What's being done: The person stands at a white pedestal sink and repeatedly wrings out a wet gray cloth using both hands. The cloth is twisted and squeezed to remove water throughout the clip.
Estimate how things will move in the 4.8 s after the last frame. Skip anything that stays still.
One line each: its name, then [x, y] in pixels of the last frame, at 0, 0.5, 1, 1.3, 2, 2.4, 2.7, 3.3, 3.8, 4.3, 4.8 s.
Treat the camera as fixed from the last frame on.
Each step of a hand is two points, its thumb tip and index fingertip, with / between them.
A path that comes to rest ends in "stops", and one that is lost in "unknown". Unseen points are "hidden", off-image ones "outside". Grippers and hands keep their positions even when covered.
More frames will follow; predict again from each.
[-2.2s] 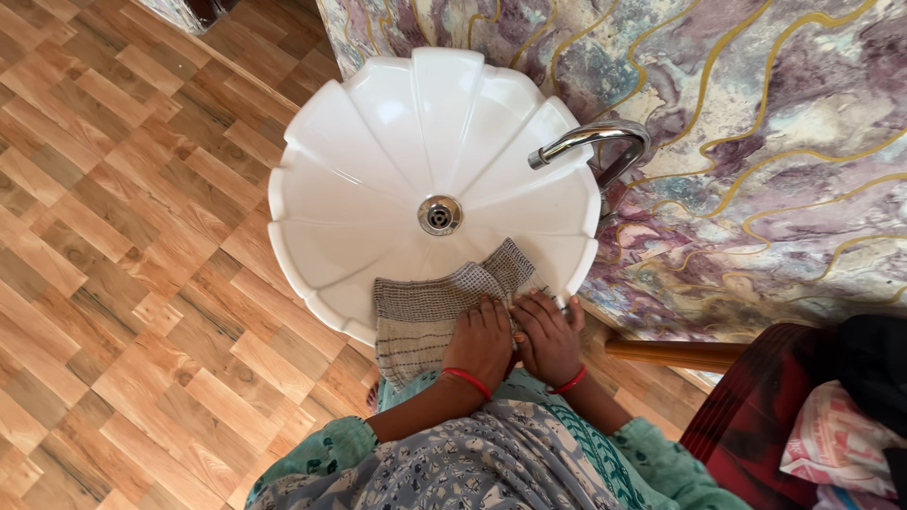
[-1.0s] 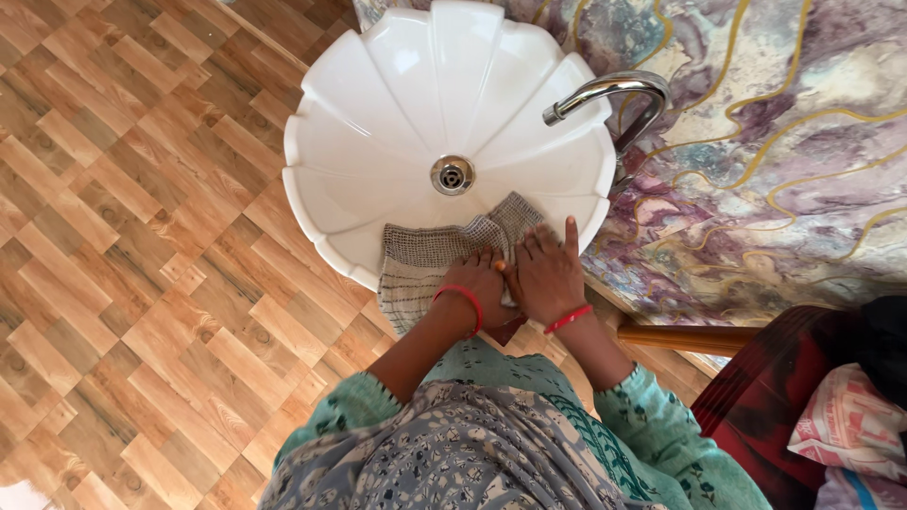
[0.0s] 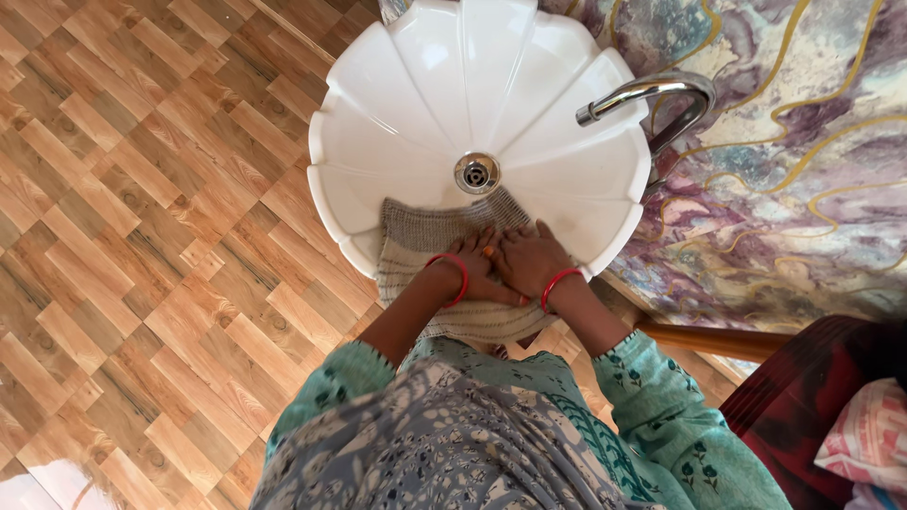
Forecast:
gray checked cloth: [461, 266] [446, 254] [414, 251] [404, 245] [387, 231] [369, 232] [371, 231] [386, 227] [387, 222] [414, 240] [423, 243]
left hand: [519, 306]/[501, 236] [499, 321]/[488, 254] [412, 319]/[435, 255] [399, 316]/[425, 245] [378, 297]/[430, 220] [378, 295]/[401, 222] [385, 270]/[396, 230] [383, 306]/[430, 228] [423, 291]/[422, 236] [453, 305]/[440, 226] [469, 288]/[449, 233]
right hand: [494, 258]/[500, 242] [483, 275]/[487, 252] [411, 279]/[442, 261] [384, 293]/[425, 252] [390, 255]/[413, 240] [358, 275]/[386, 251] [367, 282]/[378, 257] [403, 253]/[417, 259] [426, 266]/[436, 242] [472, 276]/[465, 258] [451, 242]/[457, 242]

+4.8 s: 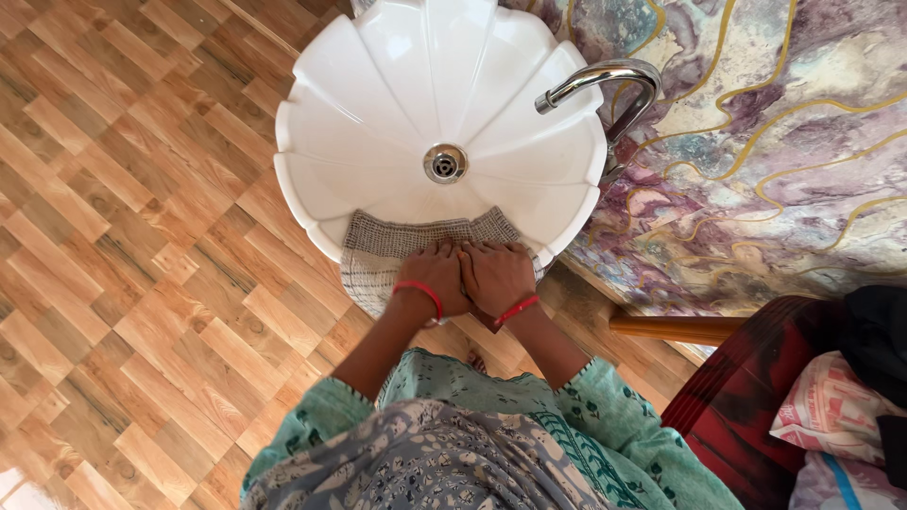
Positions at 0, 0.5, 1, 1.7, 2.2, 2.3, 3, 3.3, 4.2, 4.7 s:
gray checked cloth: [432, 258] [435, 243] [442, 264] [454, 261] [424, 259] [414, 258] [422, 260] [406, 262] [357, 244] [362, 246]
left hand: [479, 302]/[456, 247] [485, 295]/[460, 226] [478, 294]/[476, 264] [505, 303]/[478, 239] [455, 300]/[450, 268] [446, 305]/[437, 273] [442, 278]/[440, 242] [412, 287]/[422, 248] [353, 300]/[389, 243] [370, 312]/[388, 252]
right hand: [462, 257]/[467, 256] [461, 236]/[468, 227] [487, 286]/[489, 259] [479, 232]/[489, 223] [447, 289]/[456, 259] [435, 292]/[444, 264] [436, 259]/[447, 237] [410, 272]/[433, 247] [360, 256]/[376, 263] [362, 277]/[384, 259]

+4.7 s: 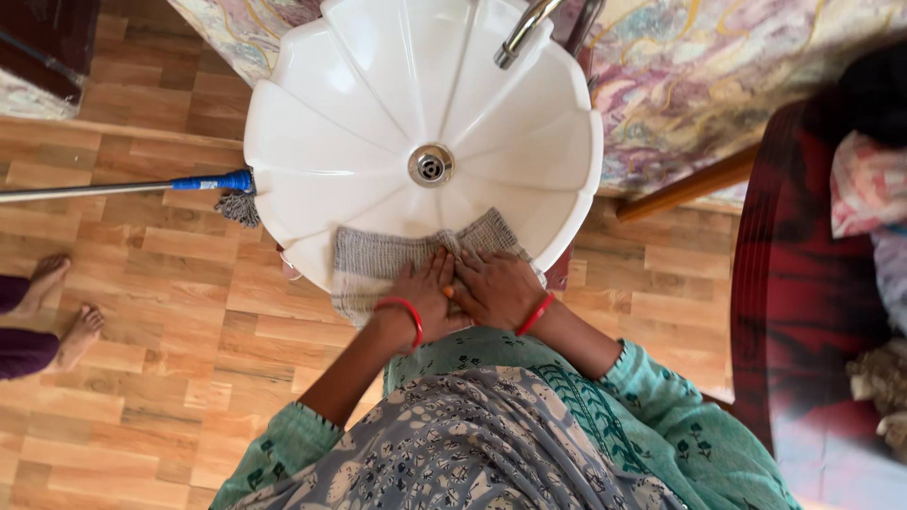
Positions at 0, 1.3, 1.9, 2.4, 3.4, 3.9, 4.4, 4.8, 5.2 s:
gray checked cloth: [429, 266] [500, 226] [480, 252] [429, 248] [367, 204] [373, 219] [401, 222] [448, 233] [499, 229]
left hand: [474, 318]/[450, 258] [573, 254]/[512, 206] [529, 299]/[487, 240] [454, 307]/[442, 233] [380, 200]/[374, 177] [400, 223]/[380, 200] [446, 221]/[430, 203] [506, 268]/[480, 214] [543, 267]/[527, 216]
right hand: [453, 292]/[457, 265] [529, 227]/[519, 205] [493, 268]/[490, 241] [436, 277]/[440, 243] [365, 210]/[372, 181] [381, 251]/[397, 216] [446, 256]/[455, 242] [524, 239]/[502, 218] [581, 220]/[575, 190]

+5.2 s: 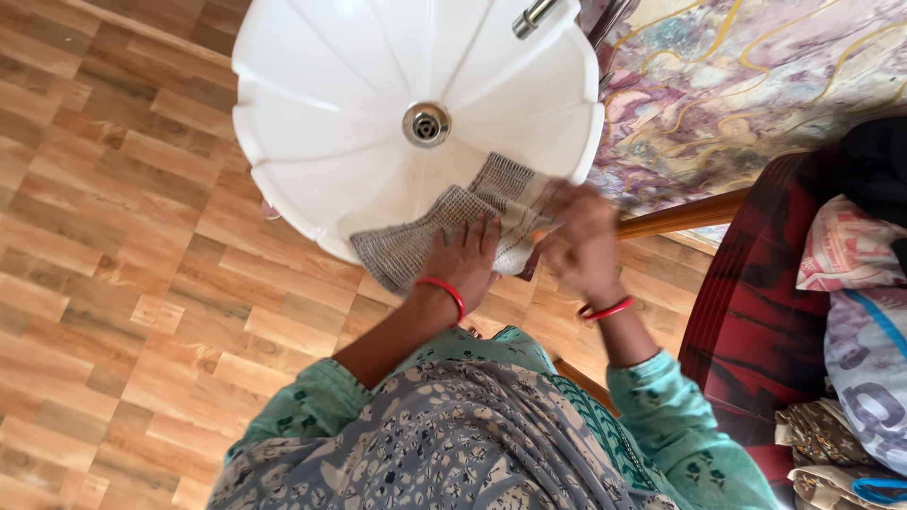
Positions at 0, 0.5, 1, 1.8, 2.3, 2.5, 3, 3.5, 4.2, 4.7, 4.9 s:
gray checked cloth: [456, 227] [493, 215] [491, 208] [470, 213] [455, 231] [452, 230] [425, 222] [424, 231] [466, 221] [466, 218] [454, 224]
left hand: [497, 275]/[491, 219] [536, 249]/[505, 207] [529, 223]/[495, 185] [499, 238]/[488, 211] [492, 235]/[445, 216] [472, 228]/[439, 205] [431, 265]/[413, 226] [441, 290]/[421, 228] [511, 273]/[492, 214] [490, 269]/[495, 210] [455, 274]/[471, 225]
right hand: [540, 236]/[540, 203] [491, 213]/[495, 199] [487, 194]/[490, 176] [501, 239]/[500, 204] [478, 209]/[494, 206] [457, 212]/[475, 198] [422, 236]/[438, 228] [426, 251]/[441, 239] [496, 234]/[501, 213] [501, 218]/[504, 212] [473, 228]/[474, 220]

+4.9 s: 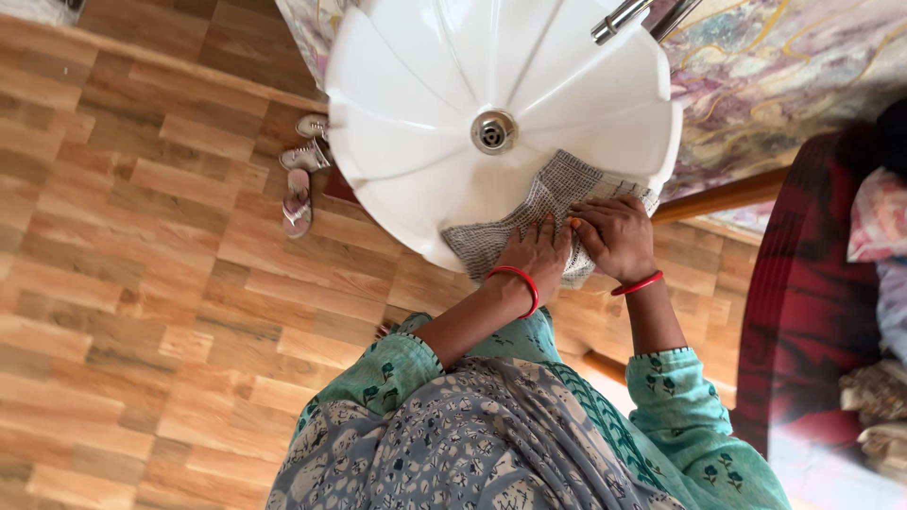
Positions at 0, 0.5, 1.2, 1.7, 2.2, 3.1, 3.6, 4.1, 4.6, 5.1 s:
gray checked cloth: [550, 220] [485, 244] [409, 209] [387, 191] [389, 199] [507, 239] [555, 237] [556, 233] [522, 233] [523, 252]
left hand: [551, 270]/[563, 220] [460, 283]/[479, 253] [375, 214]/[405, 179] [352, 186]/[381, 160] [370, 267]/[370, 186] [536, 289]/[531, 217] [574, 275]/[558, 232] [595, 275]/[563, 216] [512, 260]/[515, 241] [535, 288]/[525, 238]
right hand: [578, 221]/[573, 214] [485, 262]/[488, 246] [368, 216]/[390, 201] [344, 184]/[373, 175] [363, 237]/[401, 206] [564, 252]/[546, 225] [577, 233]/[575, 224] [567, 217]/[568, 213] [530, 233]/[535, 229] [541, 245]/[543, 241]

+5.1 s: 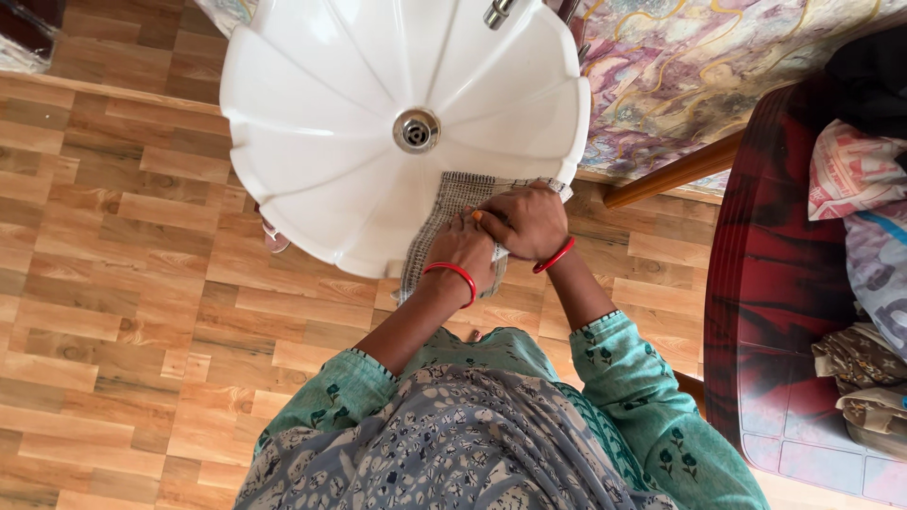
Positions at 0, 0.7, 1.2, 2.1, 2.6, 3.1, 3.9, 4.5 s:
gray checked cloth: [471, 227] [491, 193] [452, 219] [433, 213] [429, 237] [401, 252] [378, 240] [370, 243]
left hand: [488, 262]/[475, 212] [513, 226]/[495, 200] [432, 260]/[428, 219] [432, 277]/[410, 221] [400, 290]/[397, 228] [354, 314]/[355, 225] [330, 253]/[309, 225] [344, 253]/[340, 216]
right hand: [482, 217]/[486, 213] [496, 179]/[493, 175] [409, 220]/[437, 219] [407, 204]/[423, 192] [387, 276]/[409, 231] [364, 317]/[360, 232] [325, 268]/[342, 200] [361, 230]/[369, 223]

